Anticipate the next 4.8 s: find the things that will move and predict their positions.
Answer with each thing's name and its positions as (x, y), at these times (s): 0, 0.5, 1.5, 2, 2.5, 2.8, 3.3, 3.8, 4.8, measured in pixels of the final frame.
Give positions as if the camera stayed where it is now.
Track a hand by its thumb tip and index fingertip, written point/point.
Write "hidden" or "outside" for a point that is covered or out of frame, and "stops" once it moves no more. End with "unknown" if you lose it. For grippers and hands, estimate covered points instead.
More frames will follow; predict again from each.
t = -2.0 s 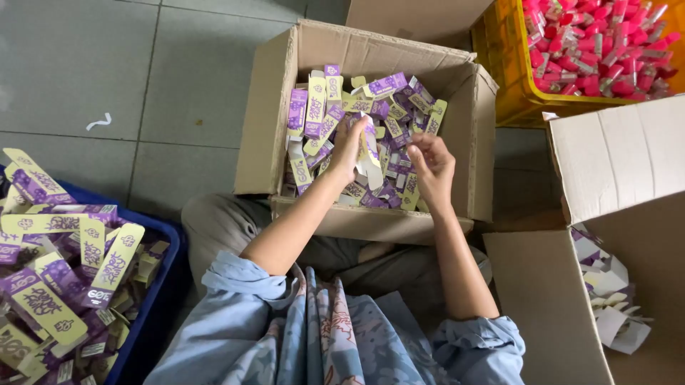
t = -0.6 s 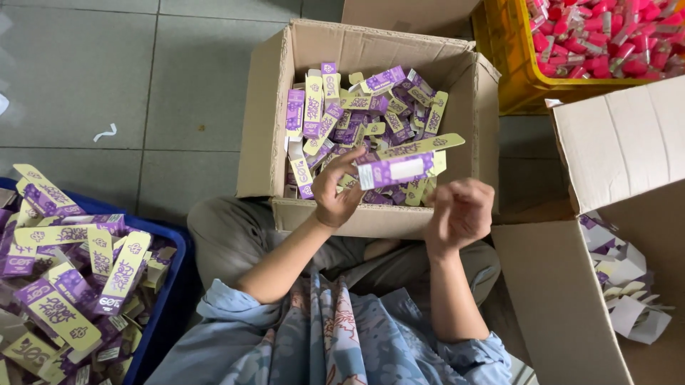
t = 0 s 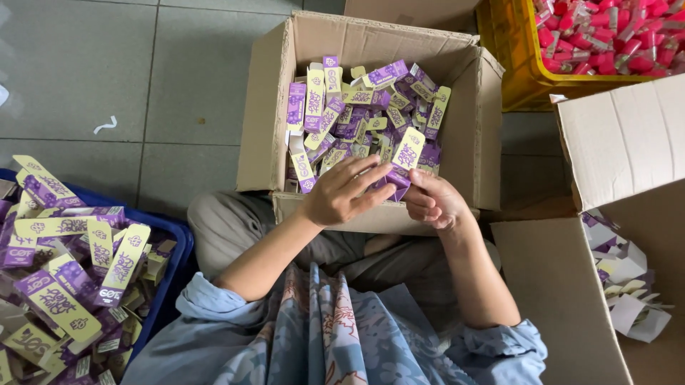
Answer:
small purple and yellow carton: (400, 167) (403, 179) (398, 185) (396, 186) (399, 167) (374, 151) (392, 171) (397, 195) (388, 125)
left hand: (387, 185)/(395, 184) (387, 193)/(390, 187) (384, 202)/(383, 188) (375, 204)/(372, 188) (391, 201)/(390, 162) (372, 166)/(372, 144) (394, 192)/(381, 157) (408, 212)/(404, 181) (391, 134)/(393, 109)
right hand: (417, 170)/(414, 181) (419, 169)/(415, 189) (412, 178)/(427, 213) (417, 179)/(419, 211) (383, 186)/(397, 208) (406, 203)/(414, 180) (421, 188)/(410, 166) (400, 210)/(411, 187) (395, 120)/(395, 114)

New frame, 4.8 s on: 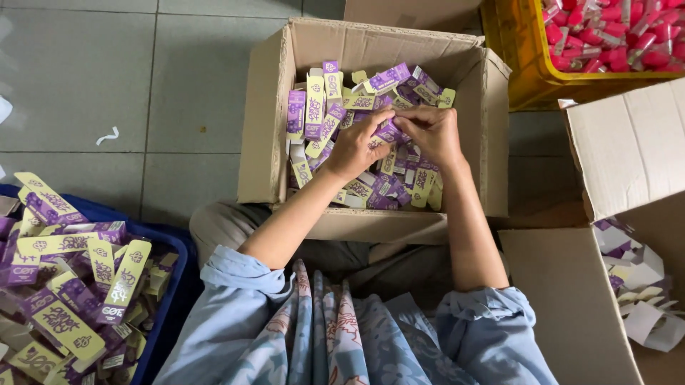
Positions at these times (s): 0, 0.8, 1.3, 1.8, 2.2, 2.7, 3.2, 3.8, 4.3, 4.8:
small purple and yellow carton: (390, 128) (386, 129) (367, 131) (360, 139) (360, 134) (364, 138) (366, 136) (369, 133) (313, 95) (308, 116)
left hand: (393, 137)/(394, 112) (395, 142)/(390, 114) (380, 115)/(375, 110) (350, 115)/(363, 122) (348, 111)/(360, 119) (356, 116)/(364, 123) (352, 116)/(366, 122) (350, 113)/(357, 124) (336, 96)/(303, 68) (345, 106)/(338, 90)
right hand: (396, 123)/(396, 117) (401, 122)/(394, 121) (396, 125)/(395, 112) (375, 150)/(376, 142) (363, 161)/(367, 153) (354, 152)/(361, 156) (359, 149)/(372, 151) (361, 145)/(374, 153) (423, 152)/(423, 147) (436, 151)/(437, 147)

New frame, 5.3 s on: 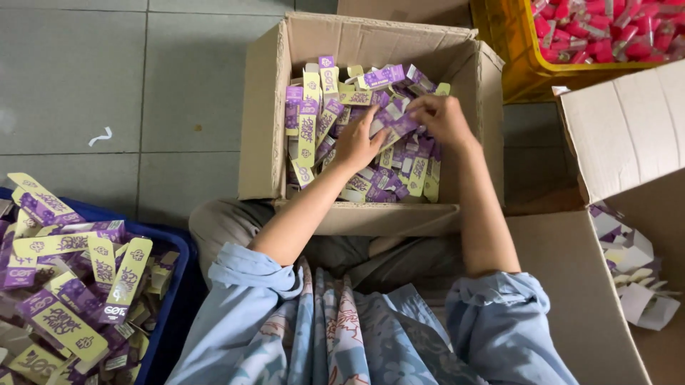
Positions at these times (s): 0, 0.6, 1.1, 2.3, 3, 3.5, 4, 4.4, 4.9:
small purple and yellow carton: (394, 126) (377, 147) (377, 132) (390, 124) (388, 138) (386, 145) (383, 135) (385, 140) (386, 134)
left hand: (386, 128)/(380, 107) (388, 117)/(398, 146) (394, 131)/(371, 150) (382, 136)/(386, 107) (389, 140)/(386, 98) (393, 145)/(392, 101) (384, 140)/(394, 107) (389, 138)/(391, 112) (389, 146)/(390, 116)
right hand: (414, 116)/(408, 109) (397, 123)/(397, 121) (387, 120)/(386, 121) (383, 119)/(399, 104) (391, 119)/(406, 102) (403, 115)/(408, 109) (388, 123)/(398, 109) (389, 125)/(393, 113) (381, 131)/(392, 122)

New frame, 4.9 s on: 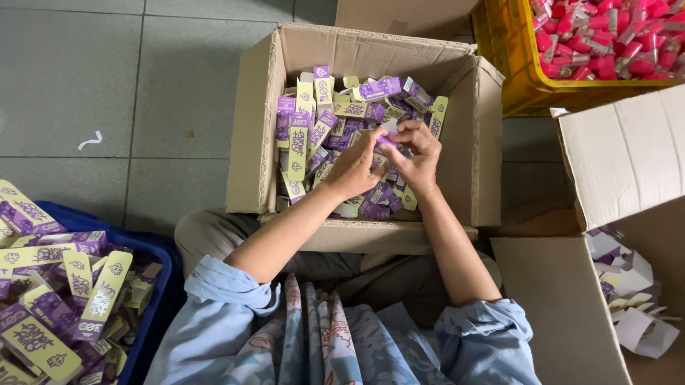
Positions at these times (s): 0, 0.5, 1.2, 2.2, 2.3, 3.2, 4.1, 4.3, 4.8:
small purple and yellow carton: (384, 148) (377, 149) (376, 147) (372, 145) (371, 142) (355, 147) (362, 146) (362, 150) (359, 151)
left hand: (387, 159)/(388, 130) (365, 151)/(372, 122) (363, 150)/(374, 124) (367, 143)/(373, 120) (369, 144)/(372, 119) (347, 118)/(356, 126) (345, 117)/(354, 128) (351, 120)/(358, 131) (348, 124)/(355, 134)
right hand: (379, 144)/(390, 136) (384, 140)/(384, 137) (381, 141)/(383, 130) (381, 145)/(376, 138) (382, 144)/(375, 132) (376, 146)/(371, 131) (372, 160)/(378, 165) (365, 166)/(370, 161) (366, 164)/(370, 163)

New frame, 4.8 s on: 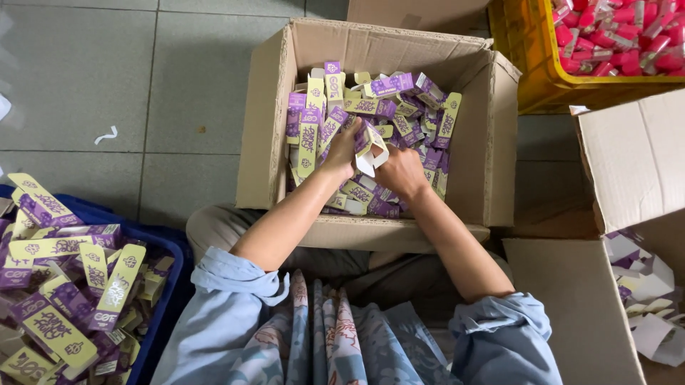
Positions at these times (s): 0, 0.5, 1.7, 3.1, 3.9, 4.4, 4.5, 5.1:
small purple and yellow carton: (369, 148) (368, 146) (354, 98) (345, 90) stops
small purple and yellow carton: hidden hidden hidden (394, 161) (391, 148) (384, 129) stops
left hand: (358, 120)/(365, 130) (359, 118)/(366, 131) (355, 114)/(348, 94) (399, 141)/(412, 163) (398, 132)/(382, 157) (406, 144)/(379, 125) (403, 147)/(375, 119) (399, 144)/(385, 103)
right hand: (376, 161)/(380, 160) (378, 158)/(378, 157) (424, 143)/(428, 142) (412, 131)/(412, 128) (421, 126)/(419, 130) (399, 125)/(405, 130) (399, 126)/(404, 131) (396, 127)/(411, 104)

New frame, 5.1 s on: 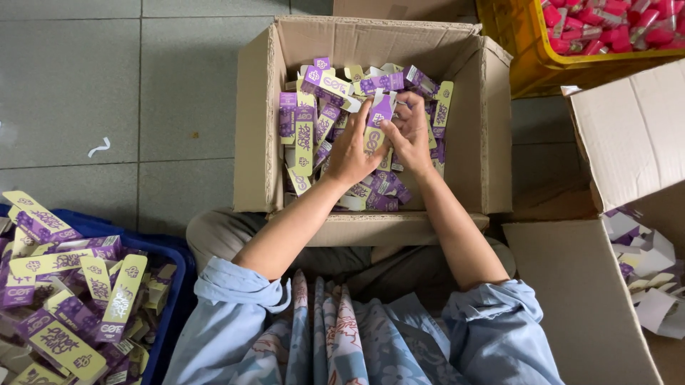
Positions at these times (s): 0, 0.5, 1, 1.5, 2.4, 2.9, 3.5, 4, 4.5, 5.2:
small purple and yellow carton: (377, 125) (379, 131) (386, 140) (381, 139) (371, 132) (366, 130) (365, 132) (373, 135) (370, 134) (368, 133)
left hand: (390, 137)/(372, 96) (388, 153)/(376, 104) (391, 158)/(383, 119) (388, 154)/(384, 122) (389, 133)/(376, 108) (382, 127)/(372, 110) (371, 124)/(372, 113) (379, 132)/(378, 118) stops
right hand: (385, 120)/(398, 95) (384, 129)/(393, 98) (379, 141)/(392, 131) (379, 140)/(396, 117) (374, 136)/(377, 141) (367, 138)/(375, 125) (370, 140)/(373, 129) (384, 124)/(387, 123) (373, 137)/(379, 134) (371, 135)/(379, 125)

